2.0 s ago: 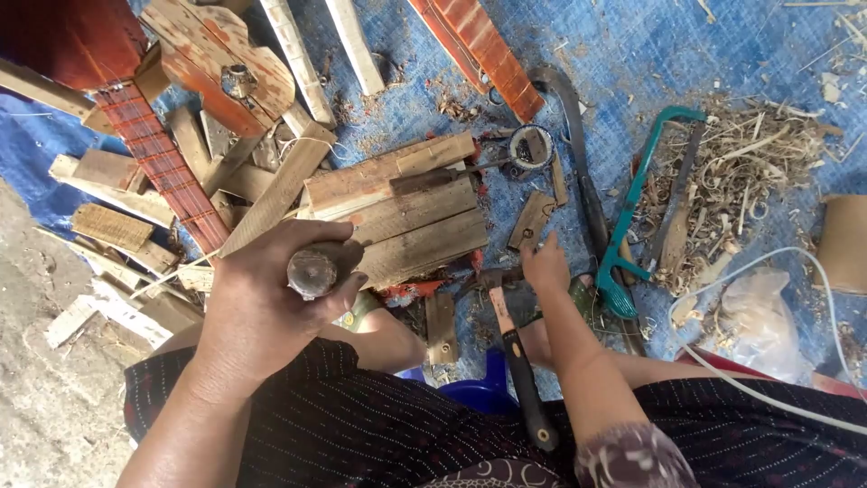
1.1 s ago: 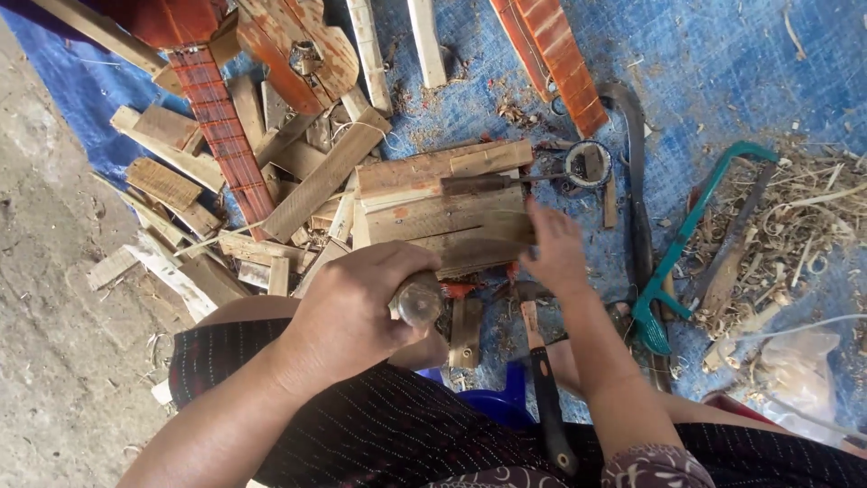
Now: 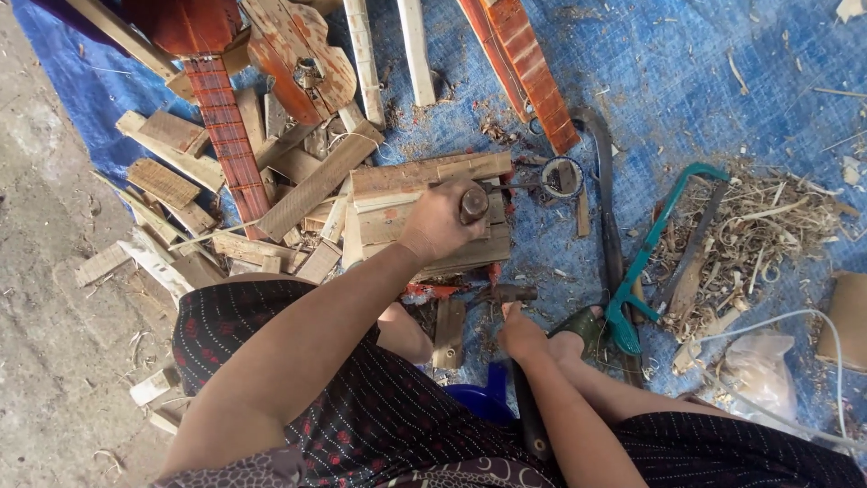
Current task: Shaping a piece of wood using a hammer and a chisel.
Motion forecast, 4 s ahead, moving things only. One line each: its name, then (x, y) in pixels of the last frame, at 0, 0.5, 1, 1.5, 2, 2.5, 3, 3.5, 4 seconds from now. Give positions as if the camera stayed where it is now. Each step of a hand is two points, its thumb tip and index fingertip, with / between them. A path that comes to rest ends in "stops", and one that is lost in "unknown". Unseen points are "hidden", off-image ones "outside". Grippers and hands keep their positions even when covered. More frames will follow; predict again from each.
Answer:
wooden-handled chisel: (471, 207) (488, 213) (490, 217) (502, 211) (498, 207) (491, 207) (472, 183) (507, 203) (565, 231)
claw hammer with black grip: (520, 363) (521, 366) (520, 367) (587, 338) (589, 339) (605, 326) (556, 350) (593, 339) (602, 334)
left hand: (487, 226)/(477, 196) (493, 233)/(496, 201) (491, 236)/(504, 210) (507, 226)/(502, 222) (499, 232)/(492, 223) (505, 235)/(496, 232) (478, 205)/(462, 196) (516, 226)/(507, 219) (573, 246)/(582, 228)
right hand: (505, 329)/(520, 303) (508, 333)/(521, 306) (508, 330)/(519, 306) (570, 281)/(581, 245) (547, 284)/(550, 273) (607, 278)/(582, 259) (538, 299)/(536, 294) (586, 297)/(578, 299) (590, 294)/(581, 305)

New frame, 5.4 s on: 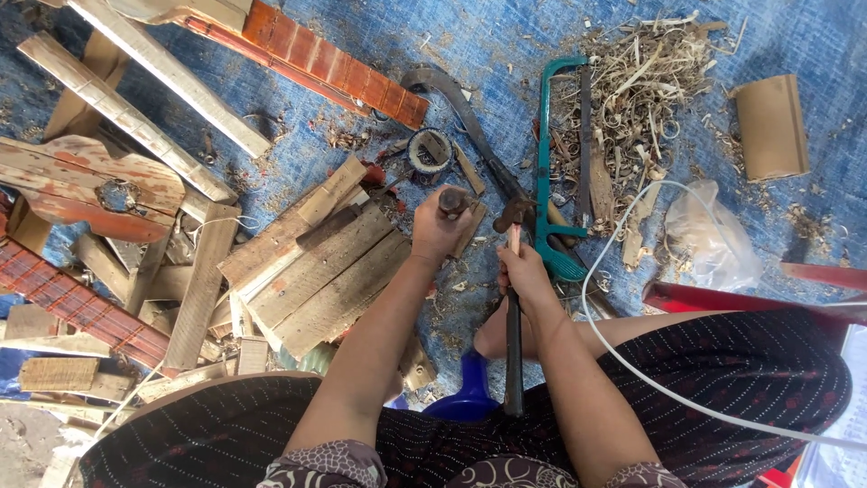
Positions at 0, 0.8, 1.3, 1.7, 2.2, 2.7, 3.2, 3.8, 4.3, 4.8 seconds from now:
wooden-handled chisel: (451, 205) (444, 212) (458, 226) (463, 227) (462, 225) (420, 212) (418, 217) (392, 212) (409, 211) (412, 210)
claw hammer with black grip: (513, 298) (508, 302) (521, 321) (577, 337) (581, 340) (533, 318) (509, 322) stops
small flat wood piece with a hole: (467, 229) (467, 229) hidden hidden hidden (440, 256) (448, 245) stops
left hand: (463, 209)/(464, 192) (456, 222)/(449, 211) (472, 237)/(458, 218) (471, 241)/(463, 223) (470, 239)/(462, 227) (442, 211)/(413, 210) (438, 211)/(414, 220) (402, 203)/(388, 204) (421, 210)/(420, 209) (429, 210)/(420, 213)
right hand: (499, 250)/(501, 251) (497, 249)/(489, 268) (487, 282)/(491, 259) (515, 311)/(506, 274) (511, 314)/(492, 289) (504, 260)/(495, 272) (480, 262)/(483, 272) stops

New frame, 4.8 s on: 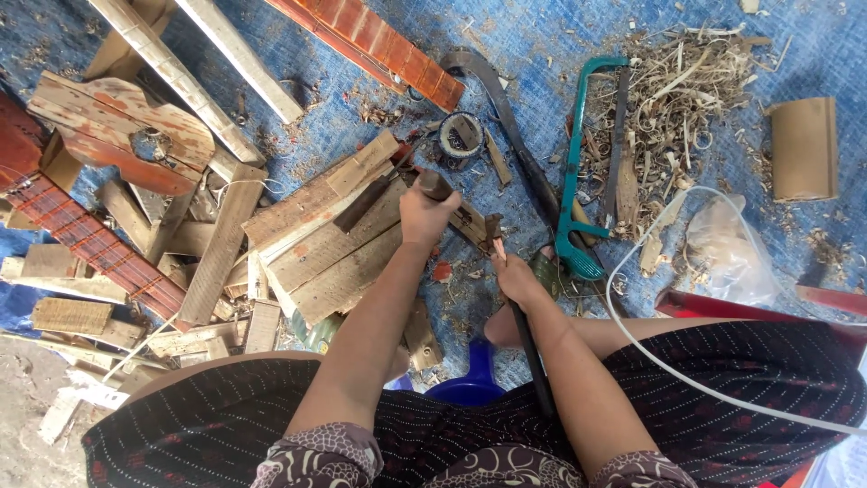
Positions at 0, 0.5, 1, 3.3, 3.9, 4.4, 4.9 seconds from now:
wooden-handled chisel: (438, 191) (461, 203) (461, 203) (473, 212) (470, 219) (456, 204) (436, 200)
left hand: (455, 193)/(444, 196) (477, 207)/(463, 203) (477, 209)/(462, 203) (490, 228)/(477, 214) (496, 225)/(479, 218) (475, 204)/(458, 207) (447, 200)/(439, 204)
right hand: (499, 254)/(501, 264) (500, 251)/(500, 262) (499, 251)/(500, 262) (506, 278)/(497, 269) (503, 261)/(488, 242) (509, 238)/(500, 247) (505, 243)/(500, 254)

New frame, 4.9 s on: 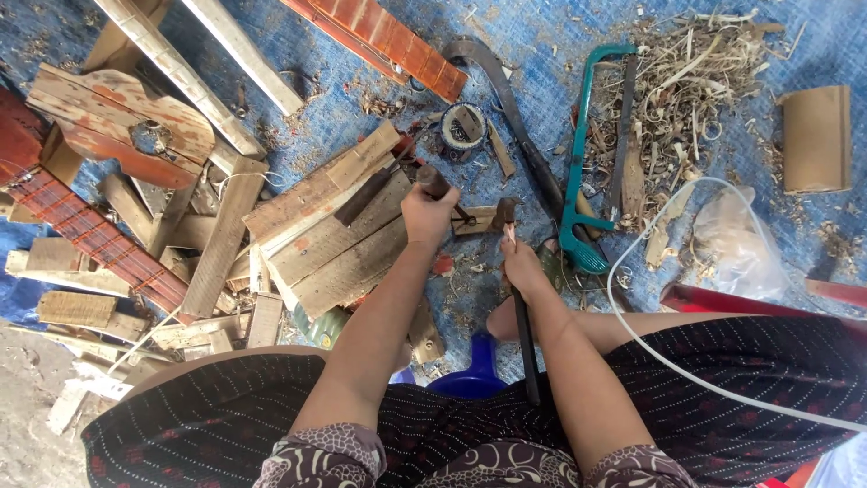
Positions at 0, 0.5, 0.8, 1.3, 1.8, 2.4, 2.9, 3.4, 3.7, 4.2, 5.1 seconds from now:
wooden-handled chisel: (440, 192) (423, 195) (491, 232) (432, 193) (500, 233) (469, 203) (478, 214) (480, 214) (474, 215) (469, 215) (484, 214)
claw hammer with black grip: (519, 301) (518, 298) (521, 297) (521, 295) (521, 295) (519, 297) (519, 297) (519, 296) (518, 295) (518, 296) (581, 298)
left hand: (451, 192)/(443, 196) (436, 190)/(426, 185) (500, 238)/(494, 228) (445, 198)/(438, 191) (501, 236)/(498, 220) (481, 218)/(481, 195) (484, 227)/(493, 209) (482, 219)/(493, 207) (483, 218)/(492, 206) (479, 226)/(490, 207) (486, 230)/(500, 208)
right hand: (509, 236)/(505, 247) (511, 236)/(508, 244) (511, 235)/(507, 245) (510, 233)/(506, 245) (507, 237)/(506, 248) (509, 235)/(500, 245) (508, 235)/(501, 244) (508, 235)/(503, 244) (508, 235)/(500, 244) (507, 233)/(500, 242) (579, 271)/(541, 236)

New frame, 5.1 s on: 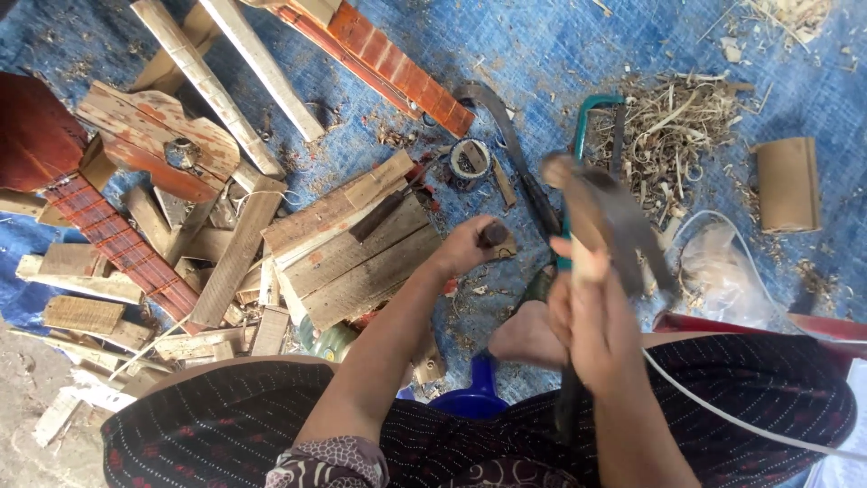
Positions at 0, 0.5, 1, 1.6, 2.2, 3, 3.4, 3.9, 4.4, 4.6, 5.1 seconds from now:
wooden-handled chisel: (490, 236) (492, 234) (491, 234) (468, 220) (473, 212) stops
claw hammer with black grip: (585, 298) (572, 323) (567, 329) (529, 328) stops
small flat wood piece with a hole: (501, 248) (501, 248) (492, 235) (480, 218) (509, 217) stops
left hand: (492, 251)/(505, 230) (499, 248)/(509, 219) (500, 246)/(495, 230) (488, 223)/(463, 221) (490, 217)/(470, 208) stops
right hand: (584, 273)/(549, 244) (547, 299)/(518, 300) (555, 271)/(527, 278) (513, 265)/(500, 274) (509, 268)/(501, 277) (509, 266)/(508, 275) stops

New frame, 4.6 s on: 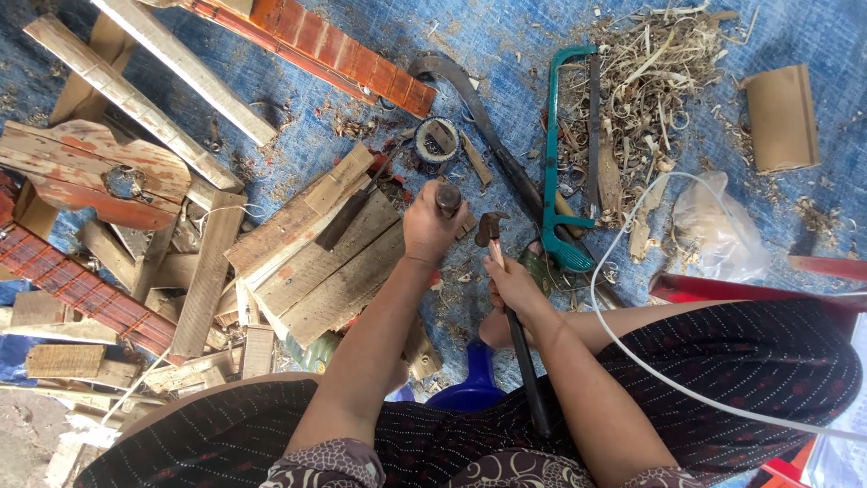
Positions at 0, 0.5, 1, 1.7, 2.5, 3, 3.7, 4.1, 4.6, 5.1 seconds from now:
wooden-handled chisel: (447, 201) (443, 199) (448, 201) (461, 197) (454, 217) (439, 221) (420, 226) (435, 223) (456, 227) (457, 226)
left hand: (466, 205)/(446, 192) (465, 202)/(442, 193) (467, 206)/(445, 198) (475, 217)/(465, 199) (471, 220)/(451, 222) (455, 222)/(443, 225) (432, 224)/(420, 223) (453, 232)/(454, 214) (466, 236)/(472, 213) (468, 241)/(467, 220)
right hand: (484, 256)/(492, 260) (485, 255)/(490, 259) (489, 254)/(493, 258) (505, 258)/(478, 254) (495, 247)/(481, 262) (496, 249)/(484, 263) (496, 250)/(493, 265) (497, 248)/(489, 264) (497, 249)/(490, 262) (493, 243)/(488, 255)

